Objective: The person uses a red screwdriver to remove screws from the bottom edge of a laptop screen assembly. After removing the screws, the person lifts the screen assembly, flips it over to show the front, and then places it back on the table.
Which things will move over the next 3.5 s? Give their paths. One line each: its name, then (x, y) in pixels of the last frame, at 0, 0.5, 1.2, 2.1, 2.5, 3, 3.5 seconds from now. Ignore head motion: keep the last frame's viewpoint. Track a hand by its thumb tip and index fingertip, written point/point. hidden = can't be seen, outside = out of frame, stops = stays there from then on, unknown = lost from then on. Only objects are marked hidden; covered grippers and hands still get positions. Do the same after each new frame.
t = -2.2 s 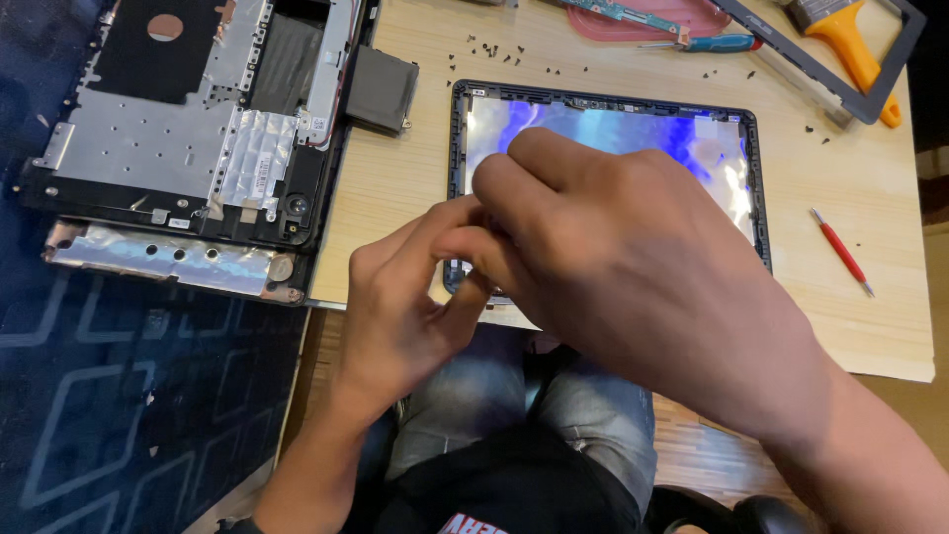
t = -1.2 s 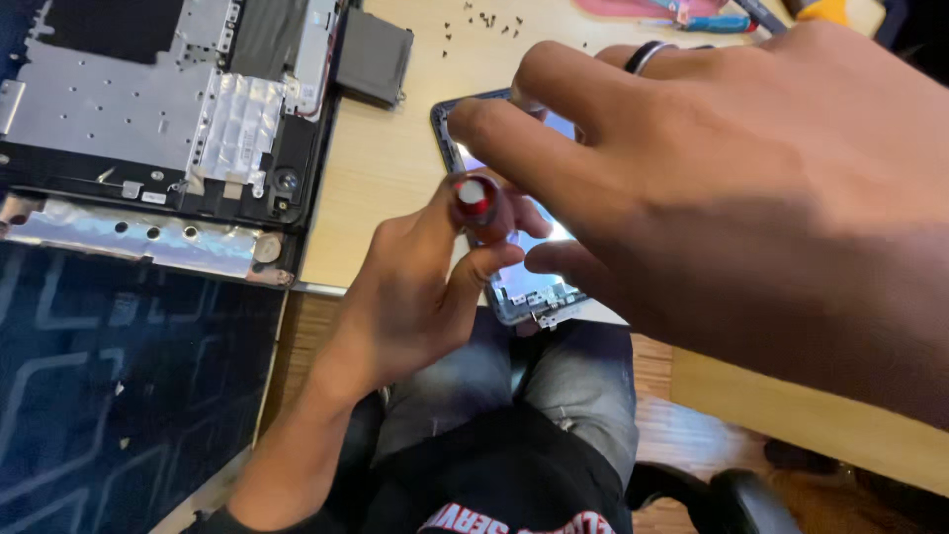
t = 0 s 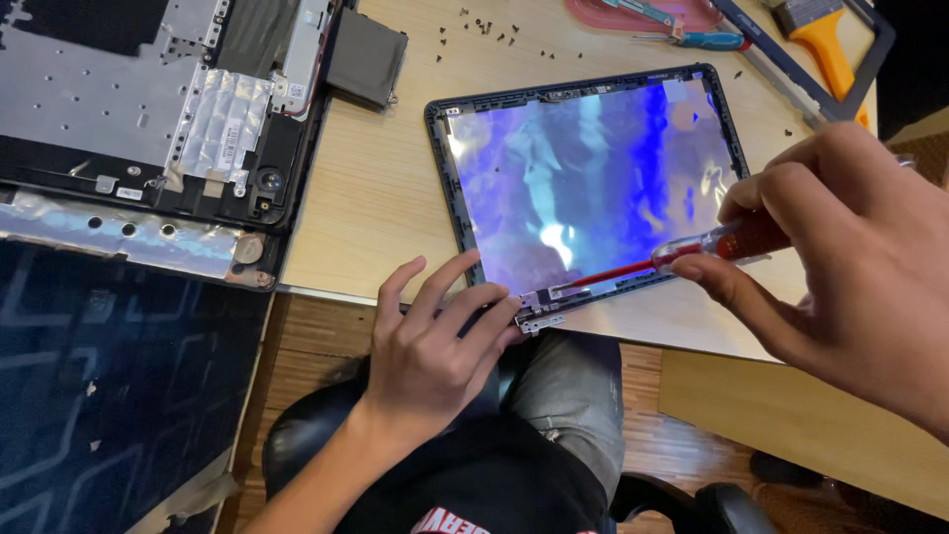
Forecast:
red screwdriver with clear and red handle: (685, 254) (703, 243) (653, 253) (644, 268) (630, 274) (621, 279) (612, 281)
black laptop screen assembly with foil lining: (590, 190) (616, 205) (635, 220) stops
left hand: (512, 314)/(512, 304) (485, 303)/(519, 301) (488, 298)/(514, 303) (502, 305)/(516, 301) stops
right hand: (684, 265)/(739, 221) (703, 260)/(761, 217) (659, 269)/(700, 217) (646, 285)/(687, 238) (631, 290)/(678, 253) (620, 287)/(665, 254) (602, 288)/(662, 262)

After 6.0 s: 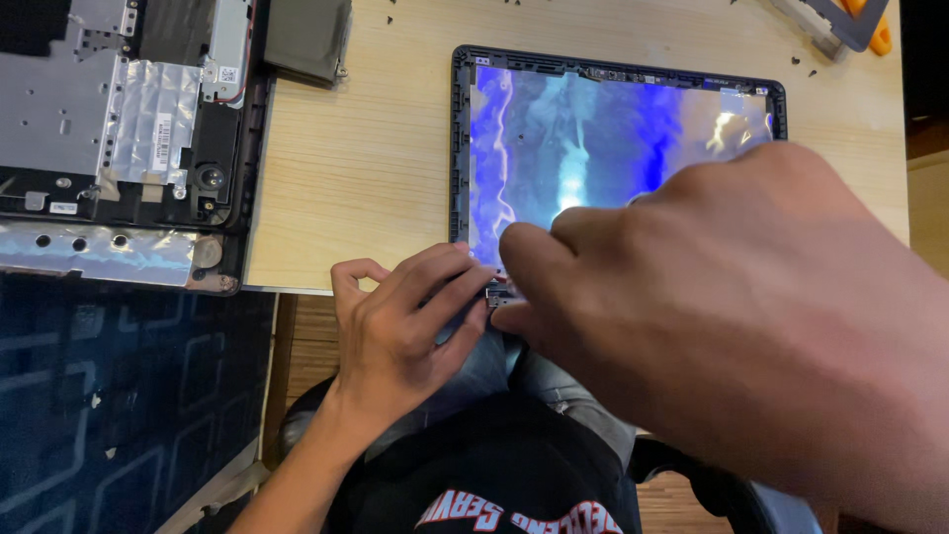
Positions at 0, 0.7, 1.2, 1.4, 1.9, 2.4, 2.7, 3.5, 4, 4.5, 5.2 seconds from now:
red screwdriver with clear and red handle: (501, 277) (507, 278) (511, 278) (513, 279) (515, 281) (519, 283) (521, 284) (517, 272) (511, 280) (518, 296) (527, 306)
left hand: (478, 292)/(492, 273) (487, 293)/(496, 270) (483, 292)/(499, 270) (515, 353)/(489, 248) (551, 319)/(522, 178) (545, 309)/(529, 230) (547, 312)/(528, 221) (504, 287)/(497, 234) (519, 301)/(513, 256) (518, 328)/(511, 269) (508, 295)/(503, 300)

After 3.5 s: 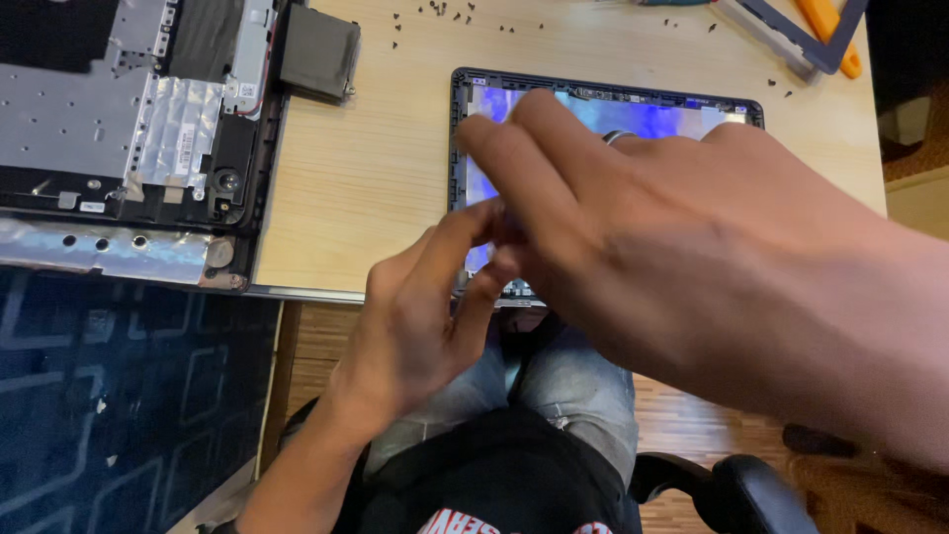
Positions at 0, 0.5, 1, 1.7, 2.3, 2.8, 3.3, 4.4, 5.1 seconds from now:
red screwdriver with clear and red handle: (507, 249) (502, 257) (508, 273) (517, 282) (524, 289) hidden hidden outside outside
left hand: (497, 269)/(489, 214) (511, 282)/(504, 239) (511, 309)/(503, 251) (501, 275)/(495, 278) (523, 273)/(532, 245) (520, 400)/(516, 384) unknown
right hand: (536, 250)/(502, 175) (585, 273)/(540, 229) (625, 289)/(615, 290) (558, 267)/(541, 262) (590, 262)/(596, 266) (622, 292)/(608, 343) (624, 309)/(673, 338) (932, 356)/(888, 291) (886, 335)/(875, 298)

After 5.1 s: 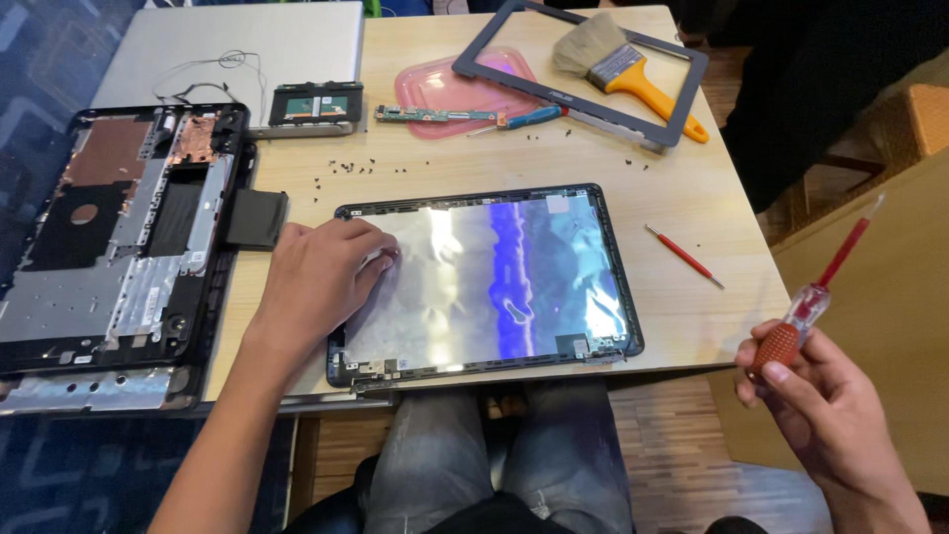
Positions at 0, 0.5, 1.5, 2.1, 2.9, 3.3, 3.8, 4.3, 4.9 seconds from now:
red screwdriver with clear and red handle: (811, 301) (790, 305) (738, 305) (735, 309) (709, 319) (751, 308) (770, 310) (775, 325) (766, 351)
left hand: (386, 257)/(389, 253) (386, 251)/(392, 245) (622, 342)/(620, 331) (616, 342)/(617, 325) (610, 343)/(607, 308) (598, 332)/(602, 320) (604, 343)/(604, 319) stops
right hand: (772, 368)/(758, 333) (757, 370)/(744, 337) (718, 370)/(712, 334) (715, 372)/(711, 335) (750, 366)/(727, 337) (800, 360)/(778, 328) (826, 355)/(805, 323) (846, 367)/(827, 334) (849, 370)/(822, 351)

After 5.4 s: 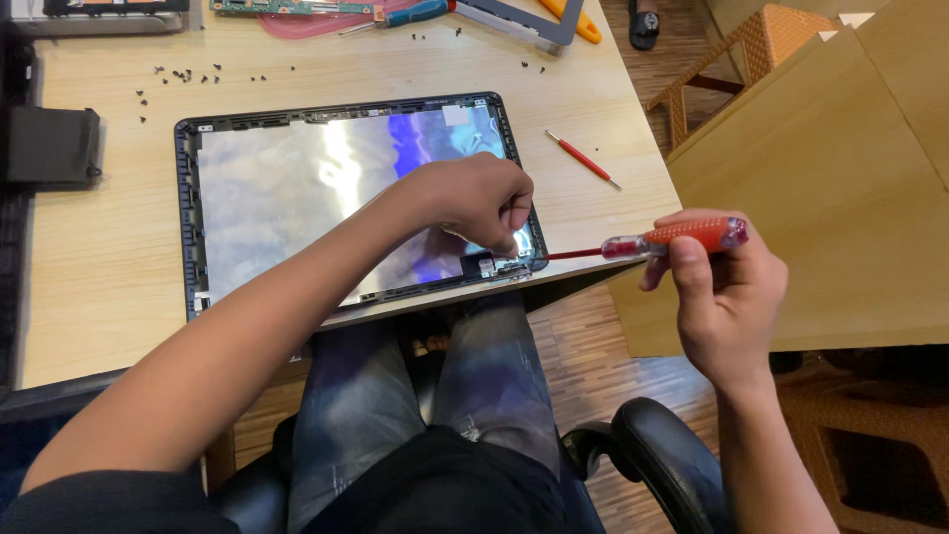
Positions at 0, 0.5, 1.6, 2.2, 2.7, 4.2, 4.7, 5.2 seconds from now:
red screwdriver with clear and red handle: (633, 246) (598, 220) (581, 211) (578, 211) (577, 212) hidden hidden hidden
left hand: (508, 252)/(508, 230) (508, 255)/(510, 230) (509, 253)/(512, 229) (510, 251)/(514, 228) (534, 182)/(553, 177) (624, 212)/(629, 153) (586, 203)/(598, 186) (574, 209)/(610, 189)
right hand: (686, 235)/(665, 233) (634, 198)/(624, 202) (611, 183)/(600, 196) (607, 181)/(602, 195) (577, 193)/(601, 205) (606, 219)/(626, 228) (605, 214)/(602, 215) (597, 220)/(609, 196)

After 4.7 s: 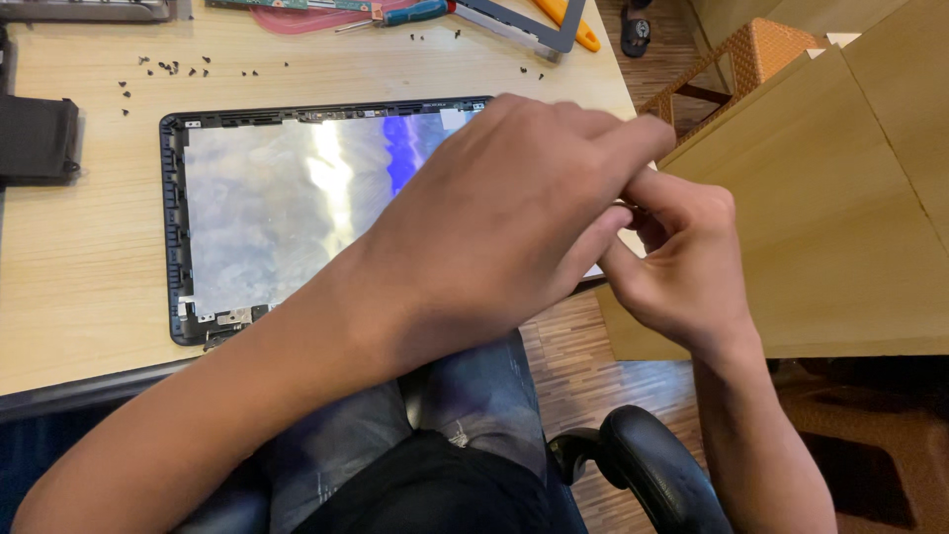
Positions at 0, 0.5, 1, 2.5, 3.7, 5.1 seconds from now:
red screwdriver with clear and red handle: hidden hidden hidden (543, 243) (553, 260) (525, 208)
black laptop screen assembly with foil lining: (348, 212) (348, 212) (348, 212) (321, 206) (317, 198) (257, 187)
left hand: (590, 219)/(604, 203) (576, 224)/(615, 205) (576, 224)/(607, 215) (472, 288)/(478, 260) (474, 285)/(482, 253) (445, 225)/(448, 206)
right hand: (604, 227)/(601, 228) (596, 232)/(609, 209) (576, 233)/(607, 195) (553, 255)/(605, 235) (574, 293)/(591, 276) (552, 224)/(553, 200)

